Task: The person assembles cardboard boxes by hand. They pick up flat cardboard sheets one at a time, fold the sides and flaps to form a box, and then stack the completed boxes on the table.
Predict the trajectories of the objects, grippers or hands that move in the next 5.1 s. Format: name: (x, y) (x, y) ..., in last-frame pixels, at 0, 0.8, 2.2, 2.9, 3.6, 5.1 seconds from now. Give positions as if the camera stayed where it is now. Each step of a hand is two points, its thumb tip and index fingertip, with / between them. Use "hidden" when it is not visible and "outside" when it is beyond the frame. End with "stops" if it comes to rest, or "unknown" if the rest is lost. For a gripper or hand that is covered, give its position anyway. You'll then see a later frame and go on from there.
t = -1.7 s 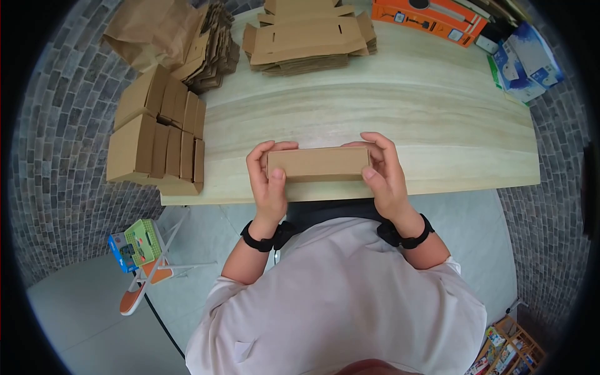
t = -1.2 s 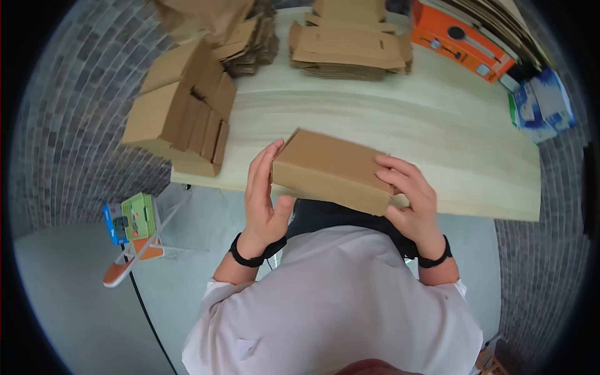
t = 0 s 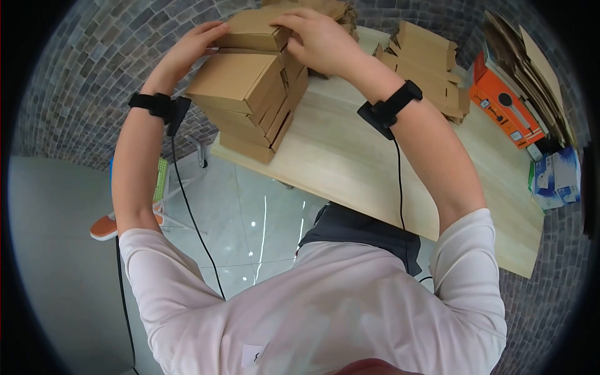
brown foldable cardboard box blank: (422, 75) (422, 75) (428, 75) (426, 159) (412, 182) (408, 188)
left hand: (225, 25)/(226, 24) (390, 134)/(392, 115) (383, 60)/(376, 56) (361, 146)/(355, 137) (365, 186)/(365, 161) (359, 229)/(352, 205)
right hand: (291, 36)/(275, 20) (456, 122)/(458, 108) (466, 95)/(467, 100) (467, 201)/(476, 182) (454, 216)/(458, 197) (427, 242)/(445, 231)

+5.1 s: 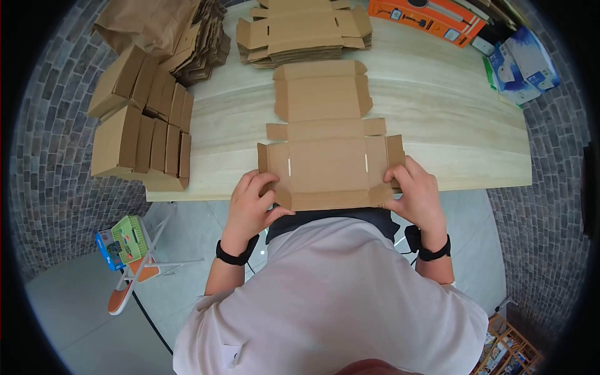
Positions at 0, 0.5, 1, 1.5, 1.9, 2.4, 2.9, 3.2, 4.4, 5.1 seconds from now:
brown foldable cardboard box blank: (326, 150) (326, 148) (325, 146) (326, 146) (321, 146) (326, 147) (323, 152) (320, 151) (313, 158) (314, 154)
left hand: (293, 214)/(271, 196) (292, 193)/(270, 183) (293, 193)/(282, 180) (291, 191)/(278, 188) (302, 191)/(296, 188) (303, 203)/(297, 203) (287, 215)/(295, 211) (285, 212)/(295, 206) (268, 188)/(243, 157) (278, 185)/(257, 166)
right hand: (378, 198)/(393, 179) (376, 180)/(399, 177) (377, 172)/(388, 169) (370, 179)/(383, 172) (376, 175)/(379, 170) (377, 166)/(385, 149) (386, 169)/(391, 172) (384, 171)/(398, 137) (368, 177)/(372, 154) (368, 174)/(374, 167)

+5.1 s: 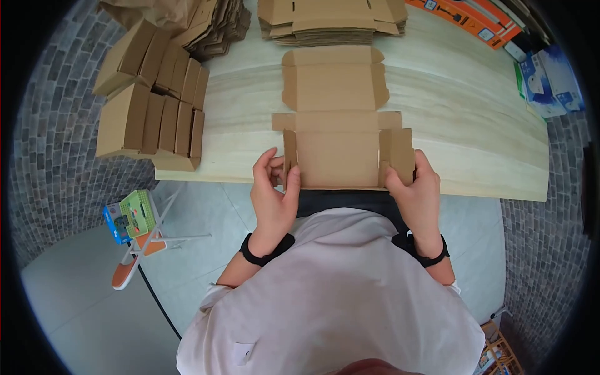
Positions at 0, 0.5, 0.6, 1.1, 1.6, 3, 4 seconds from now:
brown foldable cardboard box blank: (337, 142) (337, 137) (337, 135) (338, 134) (339, 130) (345, 138) (344, 138)
left hand: (295, 172)/(275, 150) (293, 167)/(286, 150) (291, 168)/(285, 141) (295, 165)/(288, 126) (293, 163)/(283, 125) (297, 162)/(301, 124) (299, 166)/(306, 132)
right hand: (392, 170)/(399, 163) (394, 166)/(399, 133) (393, 162)/(403, 124) (391, 159)/(396, 127) (390, 157)/(393, 123) (392, 162)/(396, 127) (376, 152)/(383, 126)

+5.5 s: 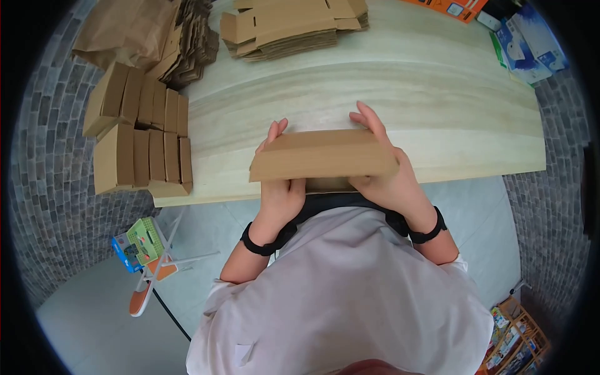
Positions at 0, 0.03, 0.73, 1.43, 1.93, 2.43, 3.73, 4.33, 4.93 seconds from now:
brown foldable cardboard box blank: (324, 161) (325, 159) (327, 185) (320, 161) (318, 153) (320, 152) (324, 137) (307, 129) (93, 177)
left hand: (301, 161)/(277, 123) (301, 161)/(277, 122) (293, 198)/(305, 166) (277, 169)/(251, 128) (281, 175)/(248, 130) (277, 180)/(265, 137) (280, 177)/(273, 152) (258, 186)/(238, 149) (86, 228)/(73, 204)
right hand: (354, 165)/(357, 108) (354, 165)/(358, 107) (377, 190)/(349, 169) (369, 162)/(376, 115) (376, 158)/(370, 120) (379, 152)/(365, 130) (364, 178)/(368, 139) (368, 171)/(364, 134) (150, 229)/(112, 162)

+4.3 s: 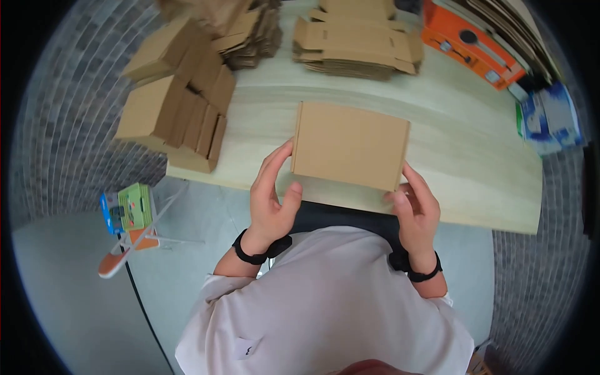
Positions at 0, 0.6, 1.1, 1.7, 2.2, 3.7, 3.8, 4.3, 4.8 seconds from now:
brown foldable cardboard box blank: (350, 146) (132, 115) (139, 101) stops
left hand: (298, 182)/(289, 143) (101, 164)/(95, 134) (106, 133)/(103, 116) (317, 184)/(323, 170) (336, 171)/(342, 166) (339, 174)/(343, 170) (338, 178)/(344, 172) (308, 43)/(298, 22) (311, 46)/(307, 26)
right hand: (395, 195)/(400, 164) (191, 186)/(178, 103) (173, 157)/(173, 95) (386, 192)/(382, 172) (405, 183)/(401, 171) (403, 185)/(400, 174) (402, 188)/(399, 175) (425, 62)/(431, 45) (408, 62)/(417, 50)

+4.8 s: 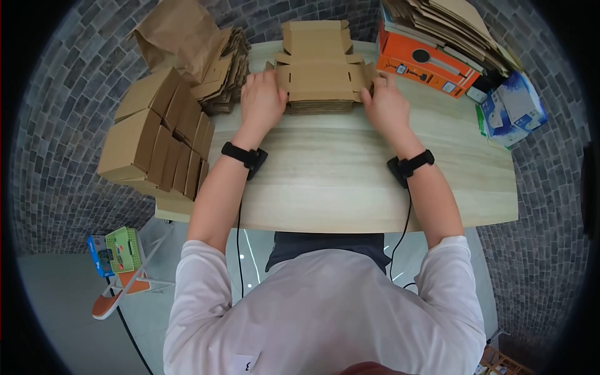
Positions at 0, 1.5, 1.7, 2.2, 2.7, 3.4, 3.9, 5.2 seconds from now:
brown foldable cardboard box blank: (320, 72) (329, 192) (328, 191) (324, 197) (324, 200) (327, 203) (329, 210) (324, 203)
left hand: (278, 90)/(274, 72) (276, 190)/(269, 170) (279, 193)/(275, 162) (276, 193)/(276, 167) (268, 185)/(270, 169) (290, 191)/(284, 168) (289, 211)/(290, 176) (279, 192)/(287, 189)
right hand: (365, 92)/(373, 80) (385, 200)/(386, 183) (388, 205)/(383, 184) (384, 208)/(376, 187) (382, 211)/(378, 184) (383, 212)/(379, 190) (386, 210)/(382, 187) (382, 209)/(379, 184)

